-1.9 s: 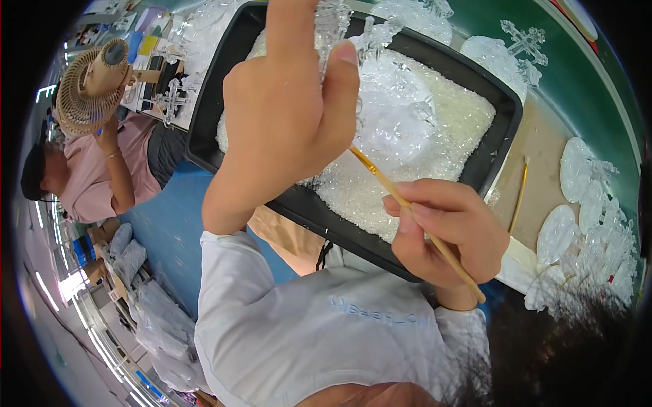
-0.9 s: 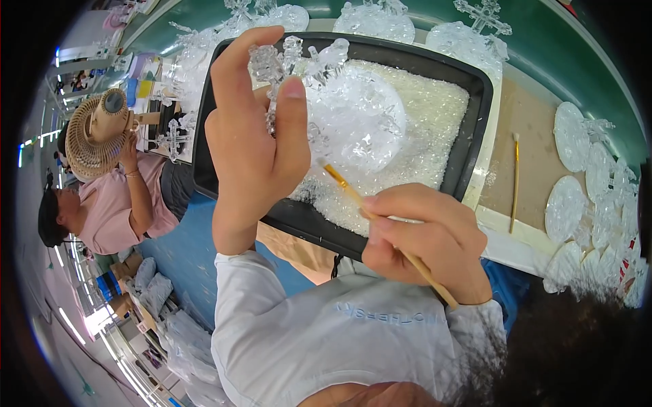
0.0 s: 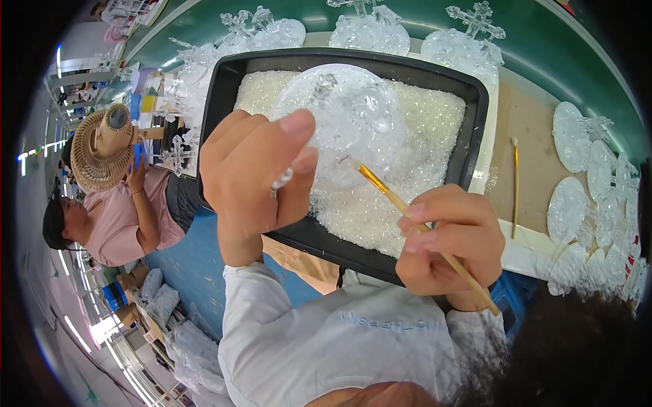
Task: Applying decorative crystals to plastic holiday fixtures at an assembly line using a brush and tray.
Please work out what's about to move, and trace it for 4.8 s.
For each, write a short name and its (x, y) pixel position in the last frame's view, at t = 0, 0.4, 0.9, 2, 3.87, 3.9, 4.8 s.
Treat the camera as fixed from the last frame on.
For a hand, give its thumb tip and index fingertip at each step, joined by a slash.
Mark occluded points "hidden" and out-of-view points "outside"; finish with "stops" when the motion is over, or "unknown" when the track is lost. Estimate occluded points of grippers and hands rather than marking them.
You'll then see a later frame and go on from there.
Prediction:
wooden brush with gold ferrule: (424, 234) (420, 231) (422, 235) (417, 224) (440, 254) (444, 256) (497, 277)
clear cross ornament with round base: (334, 130) (330, 135) (327, 136) (332, 155) (310, 157) (311, 156) outside
left hand: (310, 137)/(304, 114) (322, 164)/(322, 151) (303, 152)/(300, 152) (311, 154)/(311, 138) (234, 218)/(153, 200) (233, 220)/(152, 199) unknown
right hand: (411, 234)/(420, 236) (394, 227)/(401, 227) (404, 227)/(406, 231) (387, 223)/(403, 214) (414, 265)/(439, 262) (416, 267)/(441, 264) (477, 269)/(500, 288)

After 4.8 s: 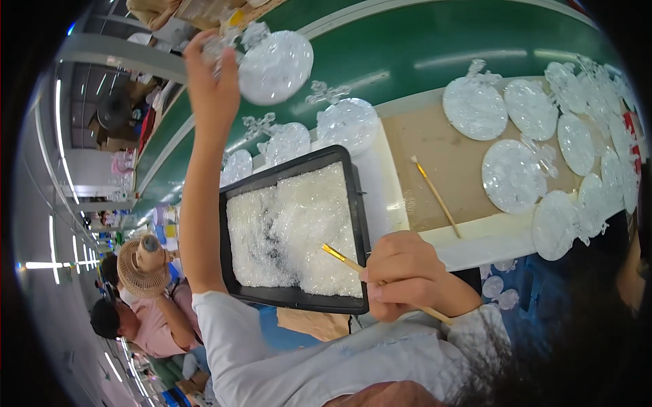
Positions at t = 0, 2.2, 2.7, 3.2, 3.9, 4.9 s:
wooden brush with gold ferrule: (385, 283) (313, 264) (310, 264) (310, 266) (322, 272) (323, 268)
clear cross ornament with round base: (265, 63) (257, 137) stops
clear cross ornament with round base: (344, 122) hidden hidden (264, 205) (271, 202) (270, 204)
right hand: (369, 282)/(380, 290) (305, 270)/(315, 264) (303, 270)/(314, 263) (303, 264)/(306, 259) (314, 269)/(300, 265) (322, 265)/(310, 266)

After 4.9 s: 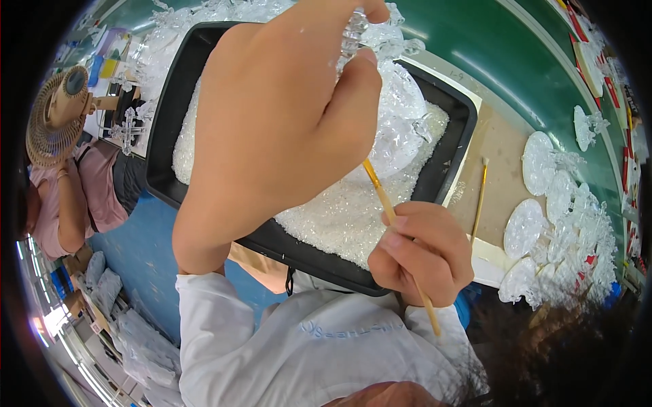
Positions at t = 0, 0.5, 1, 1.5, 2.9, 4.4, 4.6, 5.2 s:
wooden brush with gold ferrule: (401, 242) (403, 251) (407, 254) (416, 248) (405, 246) (420, 248) (414, 245) (421, 254)
clear cross ornament with round base: (389, 107) (381, 108) (384, 106) (422, 123) (425, 141) (415, 138) (408, 137) (417, 146)
left hand: (348, 39)/(375, 8) (371, 55)/(380, 19) (355, 55)/(367, 21) (385, 125)/(424, 93) (375, 137)/(403, 97) (381, 128)/(396, 95) (369, 127)/(383, 94) (364, 146)/(400, 110)
right hand: (385, 230)/(395, 235) (391, 247)/(403, 260) (383, 243)/(401, 247) (397, 237)/(412, 243) (380, 225)/(396, 231) (386, 244)/(411, 243) (378, 242)/(402, 240) (397, 238)/(408, 243)

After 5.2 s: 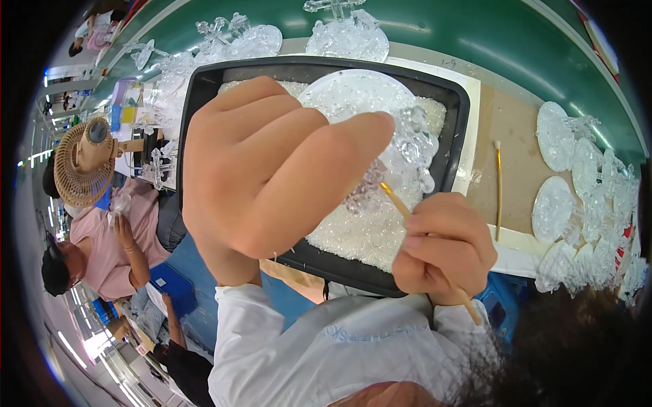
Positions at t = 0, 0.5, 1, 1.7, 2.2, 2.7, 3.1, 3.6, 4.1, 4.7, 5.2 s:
wooden brush with gold ferrule: (428, 249) (434, 246) (445, 250) (442, 243) (442, 241) (447, 252) (440, 251) (446, 253) (451, 255) (460, 256) (442, 264)
clear cross ornament with round base: (392, 142) (394, 143) (382, 142) (390, 151) (391, 153) (392, 148) (389, 146) (367, 140) (358, 137) (328, 143) (328, 157)
left hand: (347, 153)/(360, 114) (348, 161)/(359, 118) (346, 154)/(342, 109) (337, 153)/(356, 111) (342, 159)/(351, 114) (331, 152)/(351, 108) (337, 152)/(346, 111) (333, 141)/(324, 101) (335, 138)/(326, 91) (239, 177)/(233, 106) (244, 168)/(252, 134)
right hand: (404, 236)/(411, 239) (403, 251)/(420, 249) (410, 248)/(430, 245) (420, 232)/(429, 239) (416, 218)/(424, 225) (409, 275)/(436, 254) (406, 273)/(432, 254) (411, 267)/(438, 254) (425, 240)/(439, 244) (449, 293)/(463, 282) (420, 293)/(440, 285)

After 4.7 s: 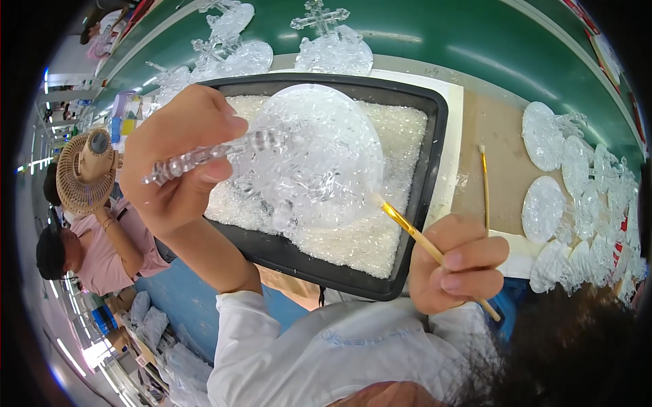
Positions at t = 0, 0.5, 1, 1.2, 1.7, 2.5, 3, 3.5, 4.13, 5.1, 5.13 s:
wooden brush with gold ferrule: (437, 256) (420, 265) (418, 264) (416, 264) (446, 257) (433, 248) (414, 219) (370, 154) (396, 187) (357, 208) (358, 204)
clear cross ornament with round base: (301, 156) (303, 168) (304, 170) (303, 174) (333, 108) (511, 42) stops
clear cross ornament with round base: (232, 20) (232, 20) (232, 20) (232, 20) (232, 20) outside outside (265, 163) (266, 177) (276, 198) (276, 200)
left hand: (222, 188)/(217, 127) (227, 180)/(232, 151) (225, 179)/(235, 156) (229, 179)/(240, 157) (231, 80)/(233, 55) outside unknown
right hand: (428, 292)/(443, 281) (400, 293)/(419, 285) (400, 297)/(419, 284) (398, 295)/(415, 281) (434, 298)/(441, 284) (421, 255)/(407, 253) (397, 203)/(389, 201) (361, 172)/(363, 169) (386, 206)/(385, 203) (353, 215)/(348, 211) (356, 211)/(349, 206)

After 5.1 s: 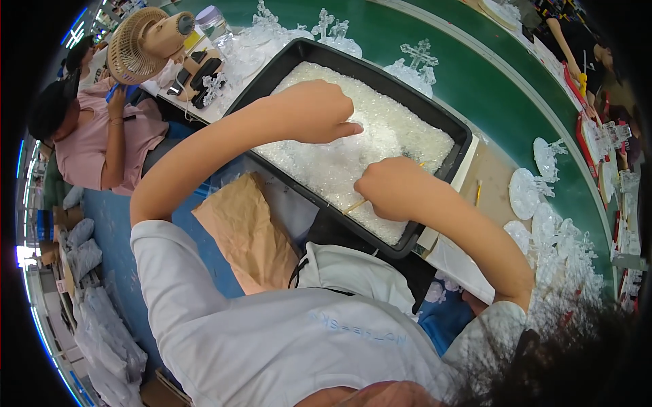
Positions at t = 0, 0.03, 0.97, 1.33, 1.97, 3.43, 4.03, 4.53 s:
wooden brush with gold ferrule: (385, 188) (388, 184) (372, 105) (391, 146) (392, 173) (391, 191) (409, 190) (409, 167)
clear cross ornament with round base: (331, 151) (332, 151) (333, 118) (339, 116) (338, 117) (340, 120) (353, 114) (350, 110)
left hand: (355, 131)/(323, 124) (355, 128)/(324, 121) (293, 94)/(286, 76) (298, 90)/(315, 85) (299, 92)/(320, 73) (253, 90)/(283, 67) (316, 94)/(318, 72) (304, 83)/(341, 69)
right hand: (380, 192)/(376, 189) (384, 189)/(379, 184) (345, 99)/(347, 105) (374, 120)/(371, 119) (381, 133)/(368, 145) (379, 146)/(366, 163) (396, 140)/(398, 161) (405, 129)/(411, 152)

